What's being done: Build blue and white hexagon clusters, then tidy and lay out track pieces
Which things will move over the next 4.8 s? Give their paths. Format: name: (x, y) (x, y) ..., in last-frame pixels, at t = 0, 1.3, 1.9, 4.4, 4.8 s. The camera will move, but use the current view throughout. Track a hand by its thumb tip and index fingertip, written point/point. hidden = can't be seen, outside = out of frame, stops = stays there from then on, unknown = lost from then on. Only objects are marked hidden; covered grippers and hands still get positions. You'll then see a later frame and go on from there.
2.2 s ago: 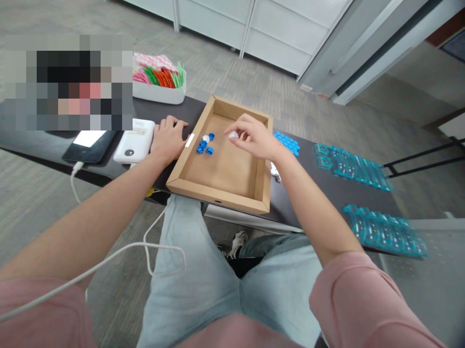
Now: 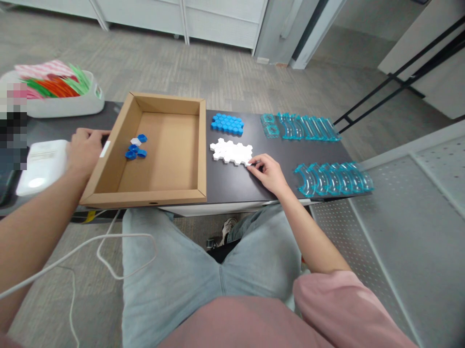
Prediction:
white hexagon tile: (135, 141) (135, 141) (136, 145) (254, 156) (254, 156)
right hand: (247, 167)/(248, 165) (145, 144)/(139, 142) (151, 151)/(145, 152) (254, 162)/(256, 153) (261, 151)/(264, 148)

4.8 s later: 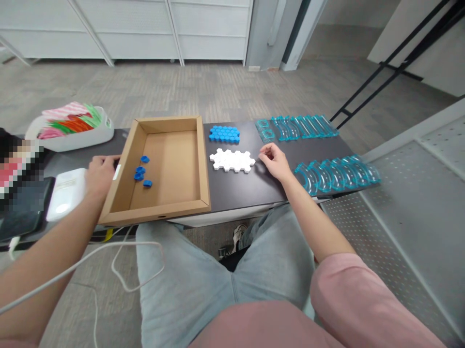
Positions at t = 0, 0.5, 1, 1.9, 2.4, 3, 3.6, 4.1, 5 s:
blue hexagon tile: (147, 184) (147, 184) (145, 183) (223, 120) (246, 133) (244, 132) (242, 133) stops
right hand: (259, 156)/(262, 153) (253, 151)/(257, 151) (153, 181)/(150, 181) (218, 129)/(218, 121) (247, 138)/(242, 132) (245, 135)/(241, 130) (241, 129)/(241, 131) (241, 130)/(240, 132) (242, 134)/(238, 132)

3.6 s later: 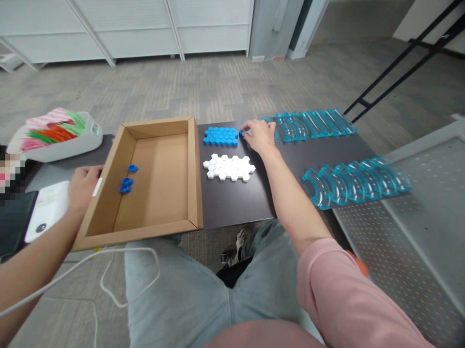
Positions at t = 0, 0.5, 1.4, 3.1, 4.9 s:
blue hexagon tile: (125, 189) (125, 189) (125, 189) (125, 189) (180, 129)
right hand: (239, 130)/(240, 132) (241, 131)/(239, 132) (242, 135)/(237, 132) (240, 125)/(239, 126) (175, 133)/(174, 131)

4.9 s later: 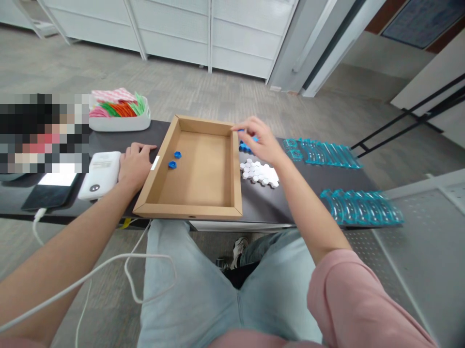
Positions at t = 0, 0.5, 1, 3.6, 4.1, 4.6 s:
blue hexagon tile: (242, 132) (272, 152) stops
left hand: (157, 155)/(153, 147) (146, 153)/(147, 149) unknown
right hand: (237, 135)/(233, 133) (271, 153)/(275, 153) (269, 155)/(269, 151) (268, 156)/(266, 150) (268, 155)/(266, 150) (275, 152)/(272, 145)

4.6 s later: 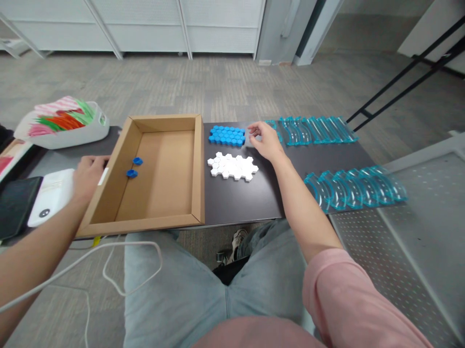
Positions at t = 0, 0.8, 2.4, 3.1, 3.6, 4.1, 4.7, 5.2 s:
blue hexagon tile: (132, 174) (132, 174) (247, 135) stops
left hand: (108, 163)/(110, 158) (118, 166)/(119, 156) (107, 165)/(110, 157) (107, 165)/(111, 158) (106, 163)/(109, 159) (105, 165)/(108, 159) (109, 164)/(110, 159) (113, 164)/(115, 157)
right hand: (251, 138)/(246, 131) (142, 171)/(139, 166) (249, 140)/(247, 135) (250, 142)/(246, 133) (251, 140)/(245, 133) (249, 140)/(244, 133) (250, 132)/(247, 127) (180, 151)/(178, 147)

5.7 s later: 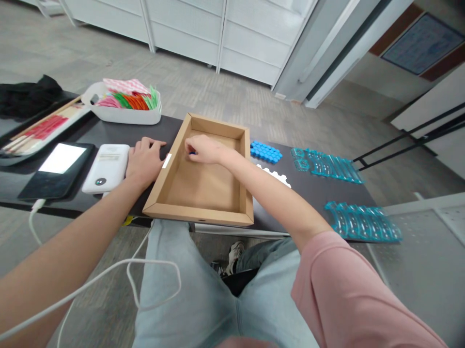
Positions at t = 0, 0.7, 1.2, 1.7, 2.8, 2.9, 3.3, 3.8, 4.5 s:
shallow cardboard box: (207, 169) (207, 169) (207, 169) (207, 169) (207, 169) (207, 169) (207, 169) (207, 170) (211, 152)
blue hexagon tile: (192, 152) (288, 150) (281, 154) stops
left hand: (169, 152)/(164, 144) (162, 153)/(158, 144) (156, 151)/(155, 140) unknown
right hand: (193, 154)/(188, 154) (286, 154)/(285, 151) (282, 157)/(281, 154) (281, 156)/(278, 152) (297, 149)/(292, 145) (297, 149)/(293, 146) (294, 175)/(293, 173) (291, 182)/(290, 183) (292, 182)/(290, 183)

